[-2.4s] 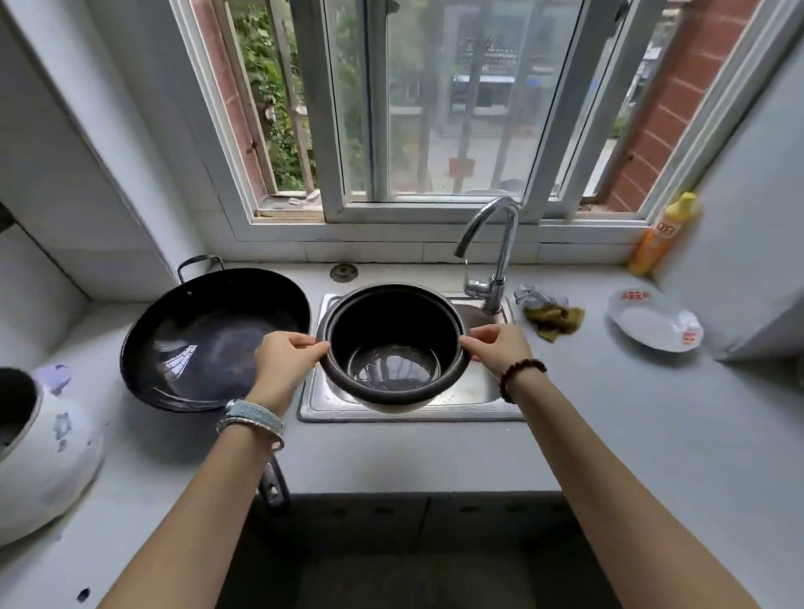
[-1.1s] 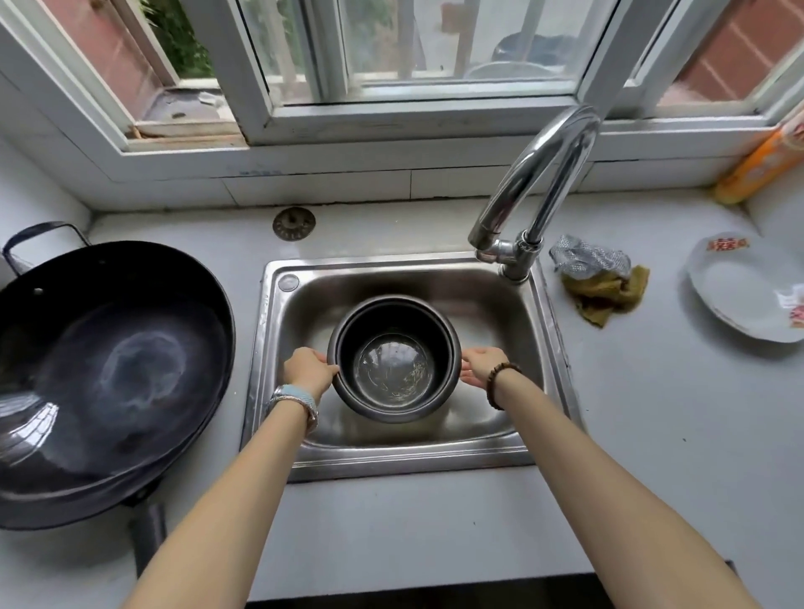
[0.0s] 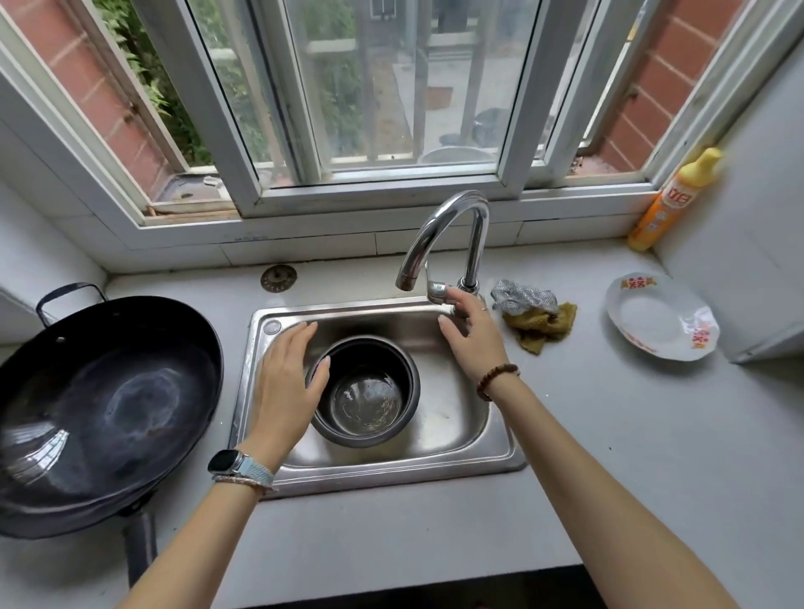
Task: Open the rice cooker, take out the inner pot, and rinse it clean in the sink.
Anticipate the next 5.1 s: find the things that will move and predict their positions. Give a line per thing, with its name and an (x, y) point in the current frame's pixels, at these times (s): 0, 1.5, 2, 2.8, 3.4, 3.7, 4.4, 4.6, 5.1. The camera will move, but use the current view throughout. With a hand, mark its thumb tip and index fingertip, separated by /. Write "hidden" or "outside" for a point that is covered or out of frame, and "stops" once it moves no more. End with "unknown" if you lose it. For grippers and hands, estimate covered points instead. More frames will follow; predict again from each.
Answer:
left hand: (323, 362)/(314, 328) (293, 378)/(289, 355) (300, 406)/(294, 388) (311, 406)/(300, 402) (322, 377)/(307, 365) (318, 395)/(308, 379) (309, 398)/(300, 382) (315, 411)/(311, 405) (309, 391)/(298, 369)
right hand: (442, 319)/(443, 292) (444, 311)/(443, 297) (448, 371)/(448, 361) (419, 382)/(420, 381) (423, 397)/(424, 390) (428, 396)/(432, 379) (423, 391)/(429, 378) (425, 376)/(429, 371) (422, 401)/(428, 396)

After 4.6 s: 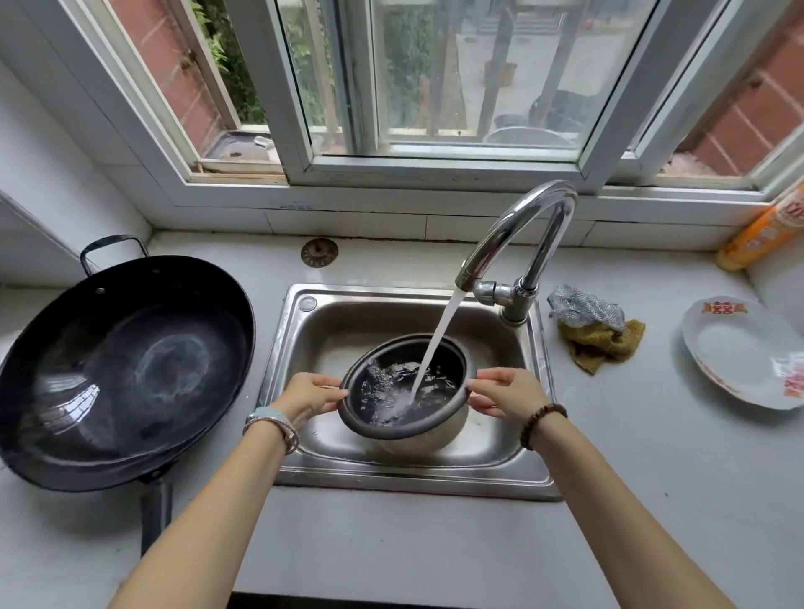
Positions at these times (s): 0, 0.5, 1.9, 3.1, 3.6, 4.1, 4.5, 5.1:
rice cooker inner pot: (407, 392) (399, 381) (375, 319) (378, 338) (402, 395) (393, 421) (433, 434) (476, 404)
left hand: (343, 402)/(339, 394) (340, 381)/(331, 355) (325, 365)/(314, 347) (327, 361)/(308, 338) (354, 375)/(339, 358) (338, 378)/(326, 374) (367, 408)/(363, 410) (406, 421)/(406, 418)
right hand: (467, 385)/(472, 379) (459, 409)/(465, 404) (464, 311)/(431, 320) (479, 325)/(441, 337) (472, 399)/(468, 396) (459, 414)/(460, 423) (501, 402)/(503, 407) (526, 356)/(538, 350)

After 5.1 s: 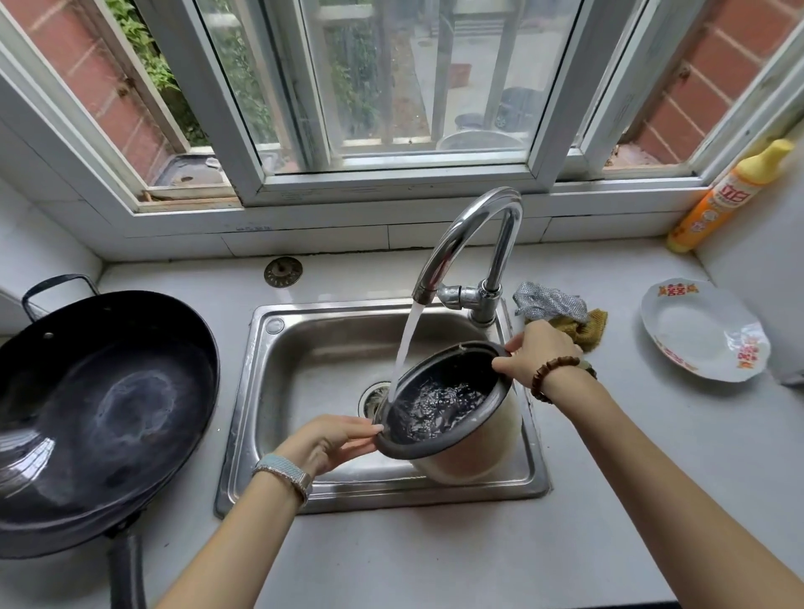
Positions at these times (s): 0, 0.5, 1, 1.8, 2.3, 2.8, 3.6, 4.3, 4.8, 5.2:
rice cooker inner pot: (448, 411) (397, 377) (357, 370) (414, 345) (412, 357) (356, 364) (338, 405) (407, 434) (464, 409) (424, 379)
left hand: (382, 435)/(382, 432) (339, 403)/(331, 390) (303, 377)/(286, 355) (363, 385)/(348, 368) (356, 394)/(342, 377) (297, 375)/(284, 352) (281, 393)/(261, 376) (339, 429)/(338, 429) (395, 428)/(399, 419) (360, 398)/(352, 382)
right hand: (494, 358)/(506, 350) (455, 359)/(461, 350) (419, 383)/(427, 373) (474, 335)/(478, 319) (476, 348)/(482, 333) (420, 380)/(430, 369) (401, 420)/(403, 414) (466, 392)/(474, 400) (517, 380)/(530, 374) (486, 370)/(496, 361)

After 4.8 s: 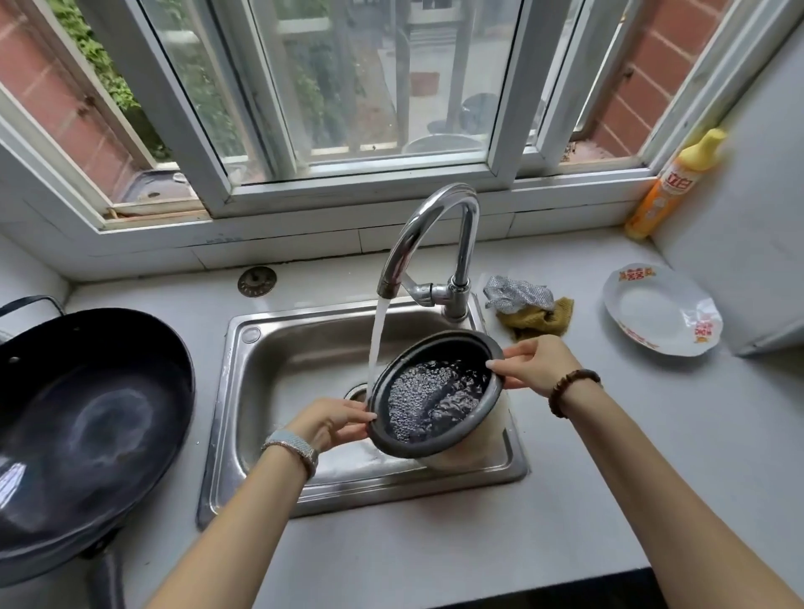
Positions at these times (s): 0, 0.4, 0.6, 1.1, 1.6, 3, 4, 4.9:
rice cooker inner pot: (440, 399) (399, 374) (366, 379) (291, 432) (244, 409) (198, 343) (243, 399) (152, 347)
left hand: (374, 424)/(378, 415) (338, 398)/(329, 383) (304, 385)/(290, 374) (245, 394)/(225, 383) (214, 370)/(198, 349) (218, 276)/(207, 242) (153, 405)/(140, 375) (198, 279)/(188, 241)
right hand: (487, 367)/(501, 361) (458, 360)/(468, 352) (430, 375)/(437, 367) (363, 455)/(364, 446) (320, 462)/(317, 439) (243, 435)/(248, 407) (318, 440)/(329, 416) (186, 426)/(175, 416)

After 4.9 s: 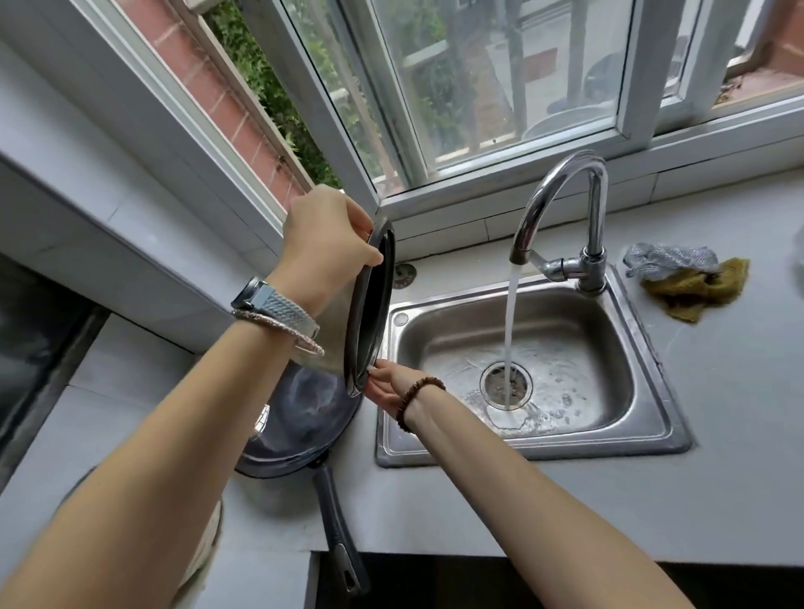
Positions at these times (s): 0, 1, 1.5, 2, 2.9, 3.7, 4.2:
rice cooker inner pot: (352, 310) (393, 306) (391, 315) (394, 369) (463, 370) (538, 368) (517, 365)
left hand: (382, 256)/(374, 231) (438, 258)/(435, 228) (413, 271)/(412, 244) (332, 385)/(318, 364) (411, 405)/(398, 392) (472, 392)/(458, 383) (457, 395)/(441, 391)
right hand: (369, 375)/(364, 364) (382, 368)/(376, 350) (409, 383)/(411, 367) (460, 400)/(471, 383) (528, 399)/(543, 392) (605, 418)/(623, 411) (587, 405)/(601, 397)

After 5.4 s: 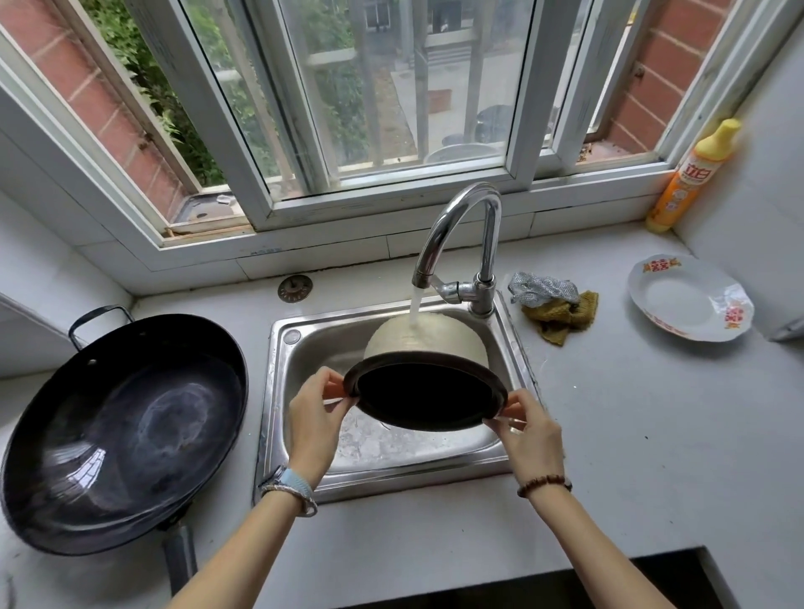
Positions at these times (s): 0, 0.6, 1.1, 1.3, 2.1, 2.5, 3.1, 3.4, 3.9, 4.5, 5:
rice cooker inner pot: (425, 372) (437, 361) (431, 389) (415, 396) (381, 402) (408, 387) (401, 383) (386, 385) (373, 393) (365, 386) (424, 375)
left hand: (357, 398)/(347, 392) (385, 377)/(392, 359) (379, 427)/(381, 413) (358, 440)/(362, 430) (310, 438)/(310, 433) (344, 413)/(344, 405) (340, 415)/(338, 405) (322, 426)/(324, 416) (307, 446)/(307, 439) (300, 438)/(298, 436) (358, 394)/(356, 394)
right hand: (484, 421)/(499, 413) (479, 413)/(492, 401) (506, 404)/(492, 428) (478, 421)/(472, 428) (442, 440)/(438, 435) (460, 423)/(459, 423) (451, 425)/(451, 424) (442, 419)/(445, 412) (425, 405)/(434, 400) (420, 402)/(425, 396) (476, 419)/(476, 416)

